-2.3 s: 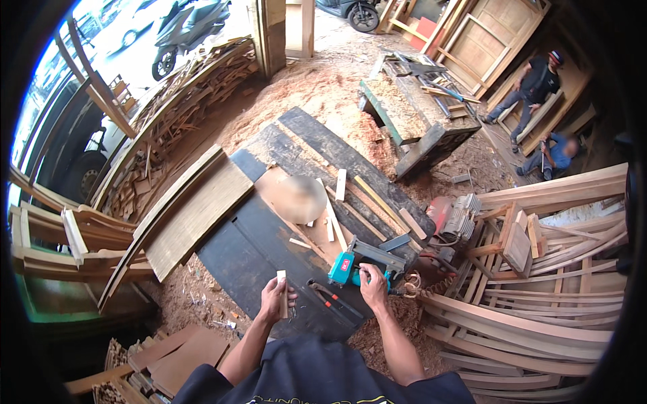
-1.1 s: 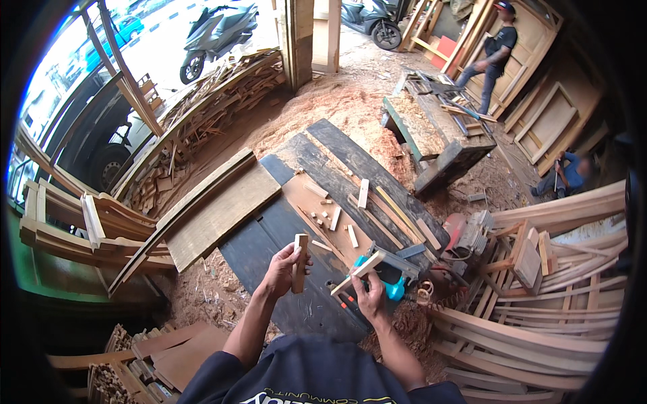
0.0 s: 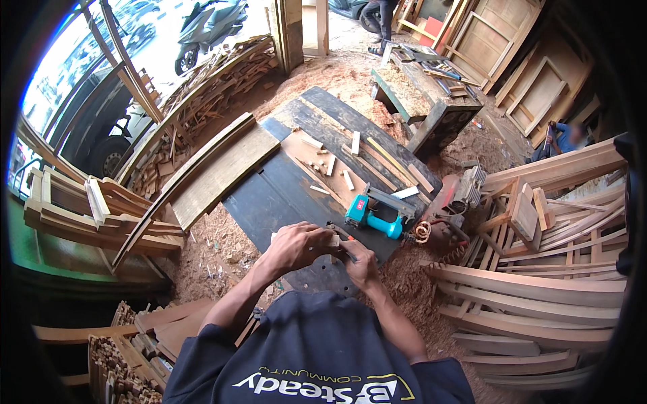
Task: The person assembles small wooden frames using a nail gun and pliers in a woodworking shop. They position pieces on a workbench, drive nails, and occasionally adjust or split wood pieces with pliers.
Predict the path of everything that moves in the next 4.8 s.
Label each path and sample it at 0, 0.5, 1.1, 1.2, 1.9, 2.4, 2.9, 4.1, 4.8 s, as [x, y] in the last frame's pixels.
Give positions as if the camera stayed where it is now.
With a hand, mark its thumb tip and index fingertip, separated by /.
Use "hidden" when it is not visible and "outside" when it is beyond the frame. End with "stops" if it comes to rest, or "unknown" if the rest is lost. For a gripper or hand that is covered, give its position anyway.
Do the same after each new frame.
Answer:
thick short wooden bar: [305, 239] [306, 246] [307, 248] [308, 247] [308, 250] [305, 249] [306, 253] [316, 254] [311, 255]
thin wooden strip: [341, 247] [339, 251] [340, 247] [341, 246] [341, 250] [339, 241] [336, 241] [327, 261] [328, 257]
left hand: [327, 248]/[331, 233] [330, 257]/[331, 241] [328, 258]/[331, 242] [328, 258]/[330, 242] [329, 261]/[330, 245] [330, 259]/[329, 244] [333, 260]/[330, 246] [328, 259]/[324, 254] [327, 263]/[322, 256]
right hand: [338, 253]/[339, 243] [339, 257]/[338, 248] [339, 257]/[339, 248] [339, 257]/[340, 248] [339, 259]/[339, 250] [354, 254]/[355, 239] [382, 228]/[385, 210] [323, 269]/[323, 254] [329, 261]/[324, 253]

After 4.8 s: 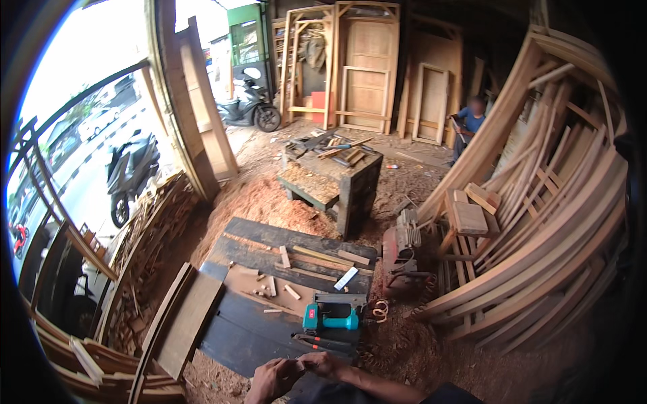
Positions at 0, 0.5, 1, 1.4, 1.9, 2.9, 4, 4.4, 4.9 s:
teal pneumatic nail gun: [332, 315] [332, 315] [332, 315] [332, 315] [332, 315] [332, 315] [332, 314] [338, 309] [344, 357]
right hand: [302, 365]/[296, 361] [306, 365]/[302, 356] [305, 361]/[303, 358] [305, 363]/[305, 359] [310, 363]/[308, 359] [311, 372]/[314, 366] [336, 324]/[329, 313] [340, 320]/[341, 310] [359, 365]/[343, 344]

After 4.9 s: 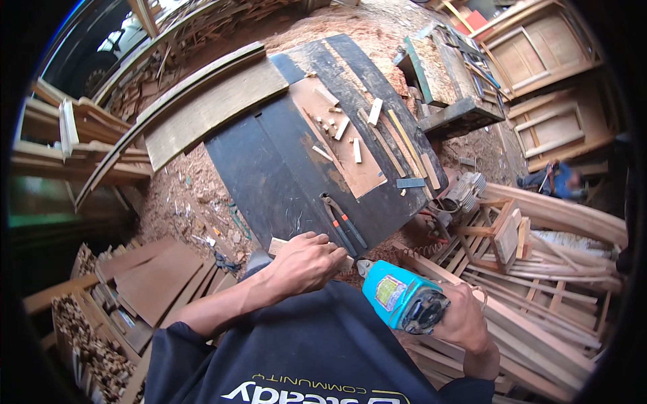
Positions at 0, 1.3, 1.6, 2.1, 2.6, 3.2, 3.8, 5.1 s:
teal pneumatic nail gun: [402, 296] [399, 291] [409, 288] [402, 289] [402, 292] [395, 231] [374, 207] [375, 205]
thick short wooden bar: [308, 255] [310, 256] [308, 255] [311, 257] [308, 260] [287, 261] [259, 221] [318, 135]
thin wooden strip: hidden hidden hidden hidden hidden [325, 233] [272, 177] [286, 161]
thin wooden strip: [322, 142] [322, 142] [322, 142] [322, 142] [322, 142] [322, 142] [322, 142] [384, 167]
left hand: [339, 267]/[335, 260] [342, 267]/[336, 261] [340, 268]/[334, 261] [343, 266]/[335, 262] [337, 270]/[336, 258] [300, 264]/[298, 240] [234, 196]/[228, 181] [292, 135]/[278, 124]
right hand: [415, 319]/[418, 284] [411, 318]/[417, 290] [421, 317]/[423, 291] [416, 316]/[419, 295] [417, 317]/[421, 290] [400, 250]/[402, 225] [372, 223]/[369, 202] [411, 179]/[414, 175]

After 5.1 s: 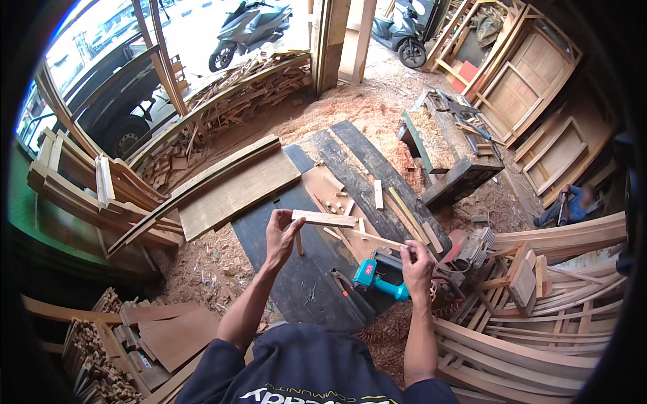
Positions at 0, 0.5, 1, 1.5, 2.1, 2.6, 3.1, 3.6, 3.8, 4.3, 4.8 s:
thick short wooden bar: [322, 218] [317, 217] [317, 222] [318, 222] [314, 225] stops
thin wooden strip: [379, 240] [339, 244] [334, 242] [334, 242] [333, 244] [330, 244] [330, 245] [330, 245] [329, 245] [331, 248] hidden
left hand: [302, 219]/[291, 211] [293, 219]/[289, 207] [294, 223]/[289, 210] [296, 222]/[289, 208] [345, 234]/[343, 214] [335, 234]/[333, 225] [334, 232]/[332, 224] [332, 231]/[332, 224] [332, 232]/[331, 223] [330, 235]/[329, 227] [332, 237]/[327, 229]
right hand: [404, 247]/[407, 243] [345, 239]/[349, 232] [337, 232]/[348, 212] [337, 233]/[342, 213] [341, 232]/[347, 214] [337, 239]/[337, 234] [335, 237]/[337, 232] [333, 237]/[336, 232] [333, 236]/[335, 230] [333, 239]/[335, 232] [331, 235]/[334, 224]

